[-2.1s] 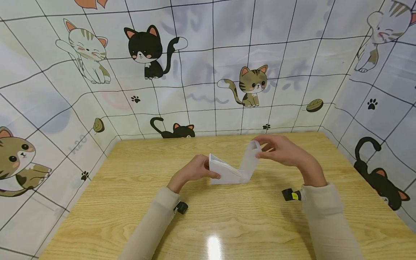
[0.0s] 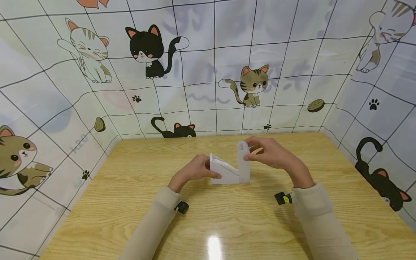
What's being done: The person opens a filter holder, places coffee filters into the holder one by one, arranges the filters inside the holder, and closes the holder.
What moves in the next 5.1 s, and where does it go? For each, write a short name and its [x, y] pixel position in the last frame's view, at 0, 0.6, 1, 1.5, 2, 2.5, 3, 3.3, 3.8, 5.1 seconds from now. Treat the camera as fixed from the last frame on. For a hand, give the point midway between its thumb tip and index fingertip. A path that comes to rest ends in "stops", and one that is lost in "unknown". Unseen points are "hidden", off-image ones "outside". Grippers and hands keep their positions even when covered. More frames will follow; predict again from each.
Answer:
translucent white filter holder lid: [244, 160] [241, 160] [239, 160] [237, 161] [236, 160] [235, 161] [233, 160] [233, 161] [232, 161] [229, 162]
right hand: [245, 152] [242, 154] [240, 155] [238, 156] [236, 157] [235, 158] [233, 159] [233, 160] [233, 161] [231, 164]

